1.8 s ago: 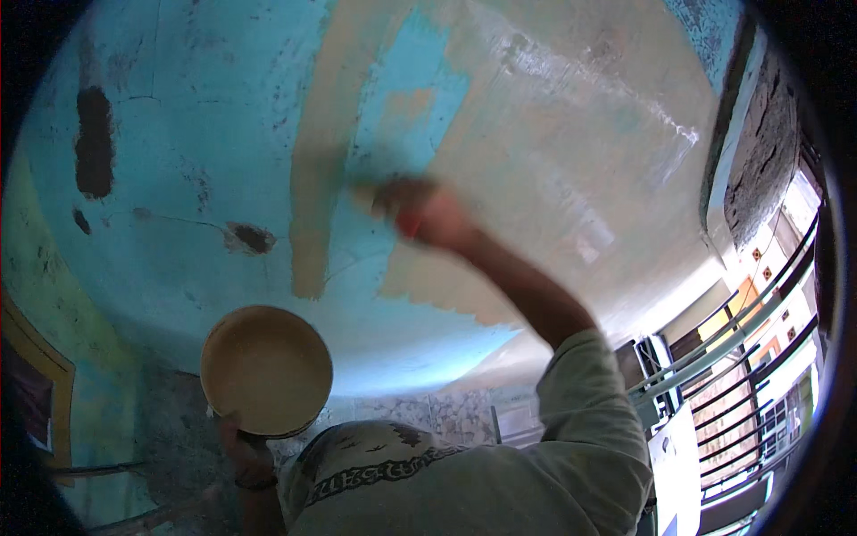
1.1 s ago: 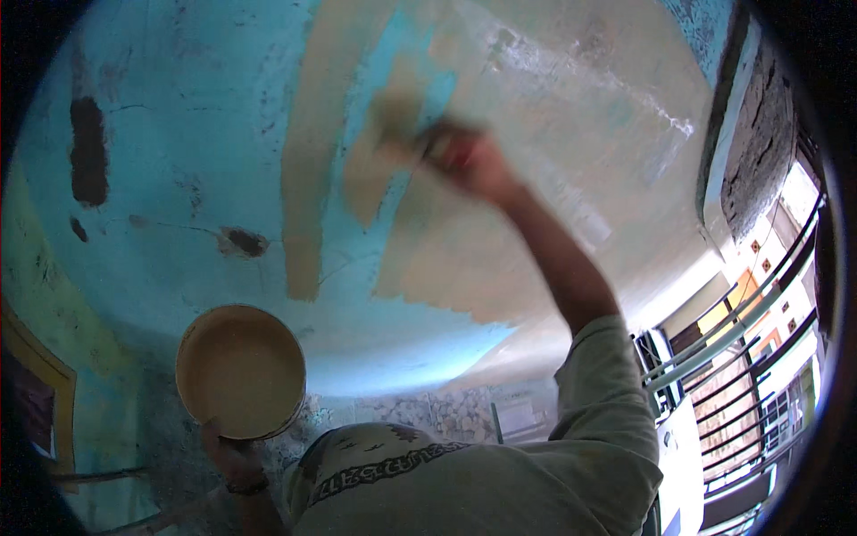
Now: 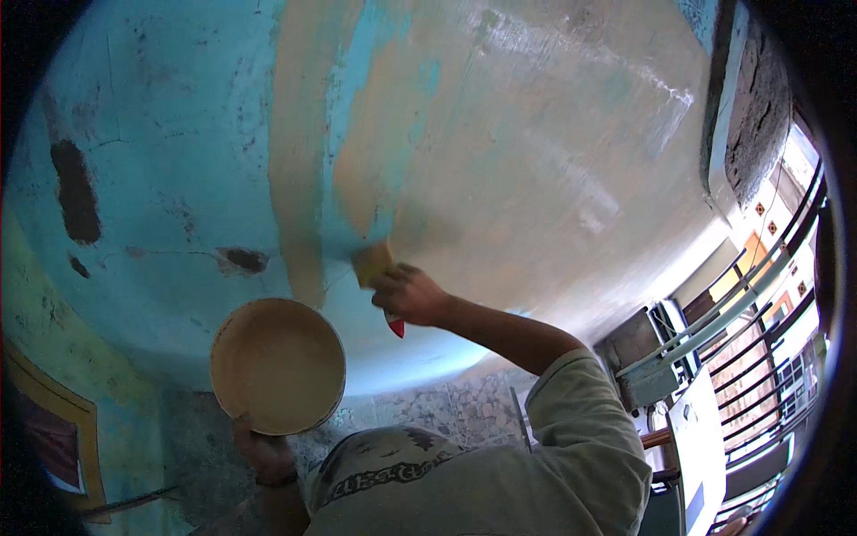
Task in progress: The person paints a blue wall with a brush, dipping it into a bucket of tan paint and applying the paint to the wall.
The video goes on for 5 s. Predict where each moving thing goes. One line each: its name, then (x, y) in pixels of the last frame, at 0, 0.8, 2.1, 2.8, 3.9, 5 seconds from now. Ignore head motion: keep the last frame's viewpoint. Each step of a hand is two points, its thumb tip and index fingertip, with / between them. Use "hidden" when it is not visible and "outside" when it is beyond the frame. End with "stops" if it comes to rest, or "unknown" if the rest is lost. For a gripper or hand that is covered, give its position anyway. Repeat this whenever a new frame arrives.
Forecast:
round bucket of tan paint: (277, 367) (291, 367) (303, 367) (313, 365) (278, 377) (280, 396)
paintbrush with red-tipped wooden handle: (383, 281) (398, 144) (400, 58) outside (422, 13) (352, 89)
left hand: (239, 416)/(244, 391) (257, 415)/(260, 391) (270, 411)/(276, 388) (276, 410)/(281, 386) (251, 425)/(256, 405) (256, 444)/(255, 420)
right hand: (388, 280)/(382, 276) (417, 168)/(413, 164) (420, 72)/(415, 61) (400, 7)/outside (416, 43)/(410, 26) (351, 110)/(339, 100)

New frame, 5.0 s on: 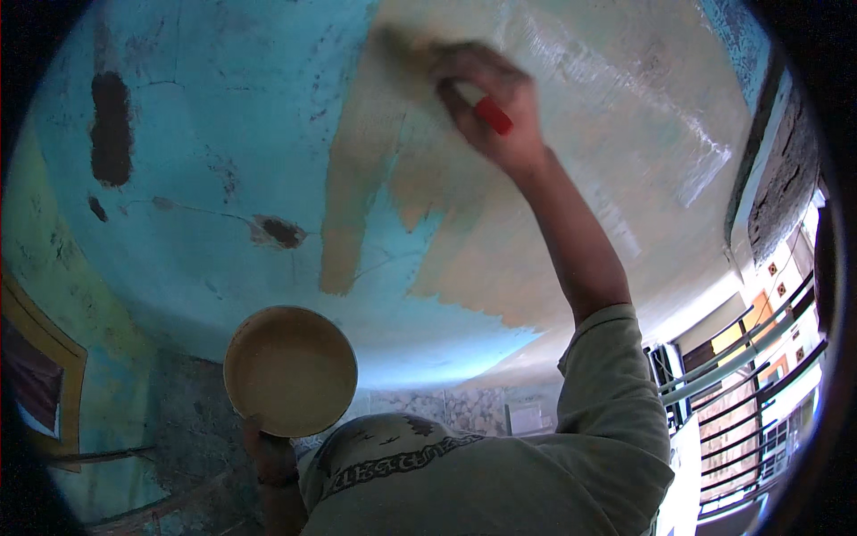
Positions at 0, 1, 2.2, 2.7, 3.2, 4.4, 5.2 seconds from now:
round bucket of tan paint: (291, 373) (279, 382) (334, 334) (356, 331) (359, 337) (383, 348) (419, 391)
paintbrush with red-tipped wooden handle: (451, 80) (456, 119) (431, 293) (407, 305) (403, 294) (437, 308) (497, 330)
left hand: (257, 418)/(259, 393) (244, 431)/(246, 404) (293, 375)/(291, 357) (321, 369)/(308, 350) (329, 369)/(313, 353) (350, 385)/(341, 366) (401, 436)/(385, 421)
right hand: (445, 100)/(436, 87) (451, 141)/(447, 136) (422, 309)/(425, 290) (400, 319)/(404, 307) (399, 304)/(401, 295) (435, 318)/(430, 311) (511, 325)/(508, 322)

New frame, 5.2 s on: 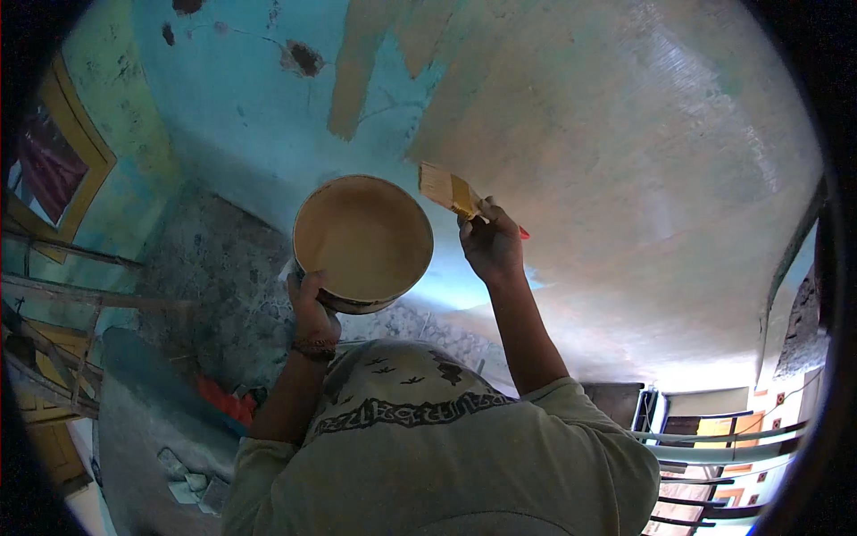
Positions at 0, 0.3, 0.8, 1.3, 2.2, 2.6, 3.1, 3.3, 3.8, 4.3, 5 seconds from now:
round bucket of tan paint: (363, 243) (367, 247) (376, 226) (386, 212) (372, 220) (362, 229) (331, 221) (326, 229) (328, 254) (327, 257) (326, 263)
paintbrush with red-tipped wooden handle: (467, 202) (468, 210) (439, 186) (446, 162) (459, 190) (496, 200) (456, 192) (442, 175) (445, 132) (397, 88) (393, 136)
left hand: (319, 278)/(316, 261) (316, 278)/(320, 258) (332, 252)/(321, 236) (345, 232)/(332, 219) (328, 243)/(322, 228) (317, 256)/(313, 240) (291, 240)/(292, 226) (289, 242)/(297, 230) (302, 262)/(308, 256) (304, 266)/(307, 258) (305, 280)/(305, 267)
right hand: (486, 202)/(485, 200) (487, 208)/(484, 201) (430, 198)/(429, 183) (439, 172)/(436, 160) (442, 200)/(443, 186) (513, 202)/(507, 191) (470, 199)/(468, 190) (456, 182)/(457, 171) (447, 140)/(457, 124) (394, 89)/(402, 78) (398, 141)/(396, 130)

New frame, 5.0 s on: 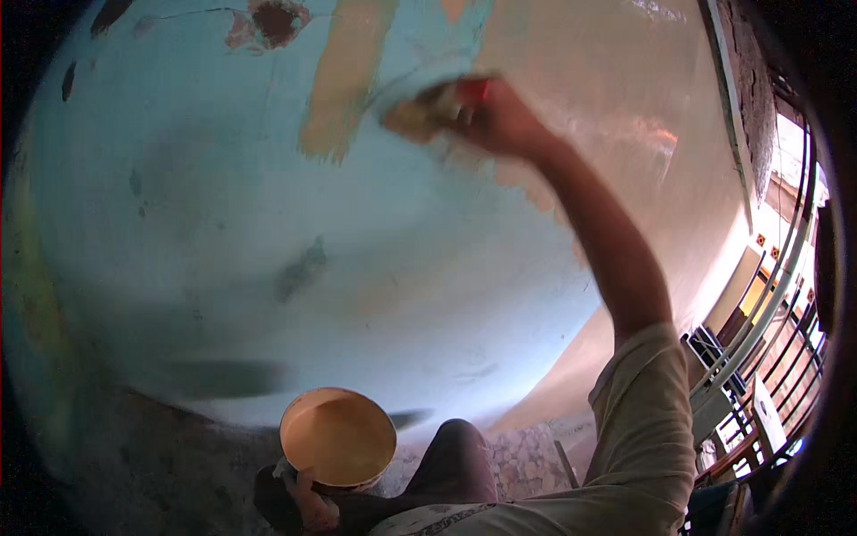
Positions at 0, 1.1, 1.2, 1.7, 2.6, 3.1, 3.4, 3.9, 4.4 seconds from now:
round bucket of tan paint: (337, 440) (349, 447) (347, 448) (344, 446) (359, 447) (357, 453) (358, 453) (353, 456) (351, 451)
paintbrush with red-tipped wooden handle: (437, 110) (437, 112) (408, 198) outside (508, 10) (509, 37) (474, 72) outside (461, 143)
left hand: (318, 478)/(306, 459) (340, 495)/(323, 474) (325, 482)/(321, 468) (314, 471)/(320, 460) (324, 469)/(327, 456) (345, 502)/(322, 477) (325, 476)/(327, 461) stops
right hand: (449, 114)/(440, 98) (445, 128)/(425, 108) (421, 204)/(400, 190) outside (497, 36)/(496, 17) (509, 32)/(509, 26) (479, 97)/(466, 73) outside (481, 148)/(473, 142)

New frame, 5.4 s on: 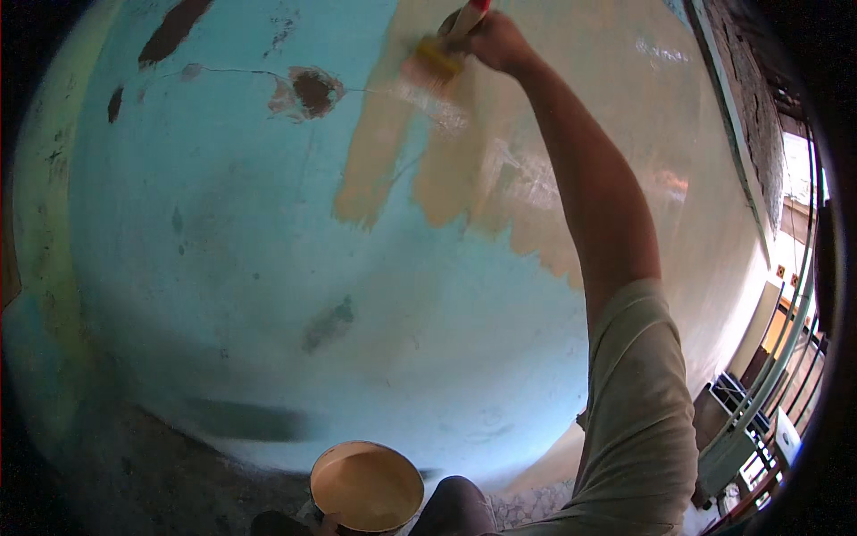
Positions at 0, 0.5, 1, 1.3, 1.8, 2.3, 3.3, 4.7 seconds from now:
round bucket of tan paint: (367, 488) (348, 491) (351, 491) (347, 495) (353, 496) (353, 499) (369, 495) (409, 479)
paintbrush with red-tipped wooden handle: (446, 47) (438, 74) (453, 29) (392, 175) (377, 232) (379, 240) (389, 212) (528, 408)
left hand: (339, 515)/(331, 506) (315, 516)/(315, 504) (311, 512)/(317, 502) (312, 516)/(309, 503) (318, 519)/(313, 503) (322, 519)/(317, 507) (322, 520)/(322, 506) (346, 514)/(345, 500)
right hand: (443, 48)/(441, 33) (436, 74)/(431, 65) (450, 49)/(443, 41) (405, 175)/(399, 168) (397, 217)/(387, 208) (394, 233)/(383, 223) (394, 220)/(387, 209) (533, 410)/(536, 408)

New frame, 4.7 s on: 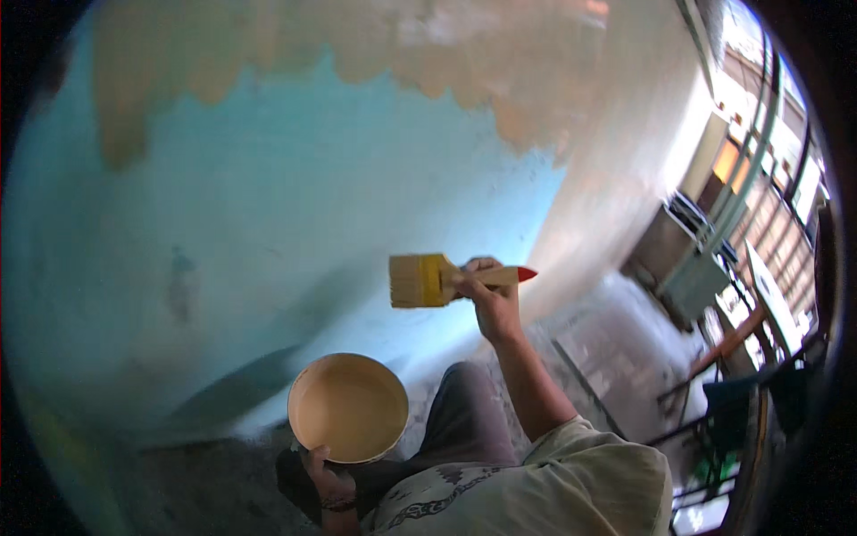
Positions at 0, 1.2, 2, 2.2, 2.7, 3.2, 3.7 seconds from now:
round bucket of tan paint: (348, 409) (513, 412) (560, 409) (563, 412) (560, 415) (562, 413) (572, 416)
paintbrush with red-tipped wooden handle: (455, 280) (613, 409) (589, 466) (592, 471) (588, 474) (574, 477) (564, 457)
left hand: (324, 452)/(319, 434) (478, 426)/(478, 422) (529, 413)/(526, 414) (530, 414)/(527, 413) (526, 420)/(511, 413) (527, 405)/(520, 401) (458, 437)/(455, 414)
right hand: (461, 282)/(466, 277) (630, 404)/(626, 402) (608, 468)/(601, 467) (606, 471)/(600, 471) (599, 474)/(594, 474) (585, 476)/(579, 474) (578, 459)/(569, 459)

